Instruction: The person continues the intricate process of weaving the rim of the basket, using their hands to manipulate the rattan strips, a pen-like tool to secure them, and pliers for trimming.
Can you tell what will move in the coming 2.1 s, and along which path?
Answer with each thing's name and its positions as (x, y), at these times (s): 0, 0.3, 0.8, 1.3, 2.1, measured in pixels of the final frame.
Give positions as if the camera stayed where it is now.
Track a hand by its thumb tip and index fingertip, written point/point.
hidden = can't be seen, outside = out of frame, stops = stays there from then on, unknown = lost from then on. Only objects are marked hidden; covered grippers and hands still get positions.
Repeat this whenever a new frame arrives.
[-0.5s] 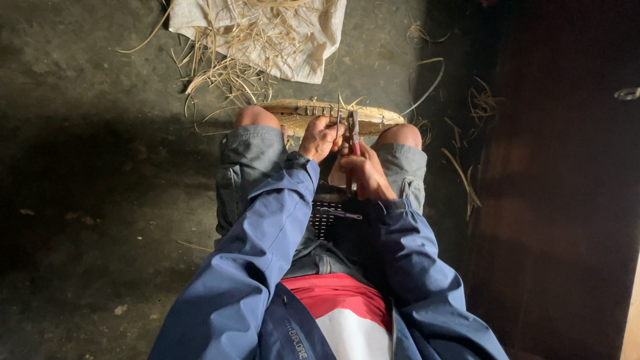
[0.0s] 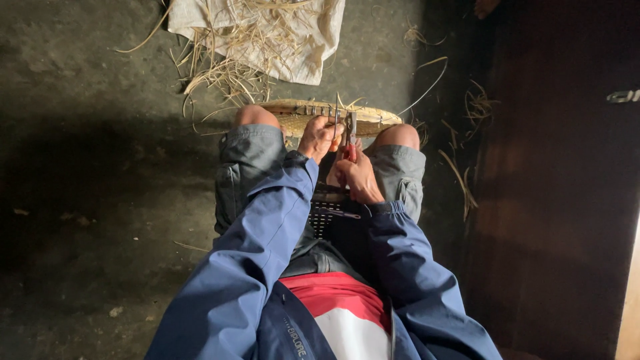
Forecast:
red-handled pliers: (351, 143) (352, 144) (352, 143) (355, 185) hidden
right hand: (339, 164)/(339, 158) (341, 168)/(339, 159) (340, 168)/(339, 159) (345, 200)/(353, 196) (340, 245)/(341, 238)

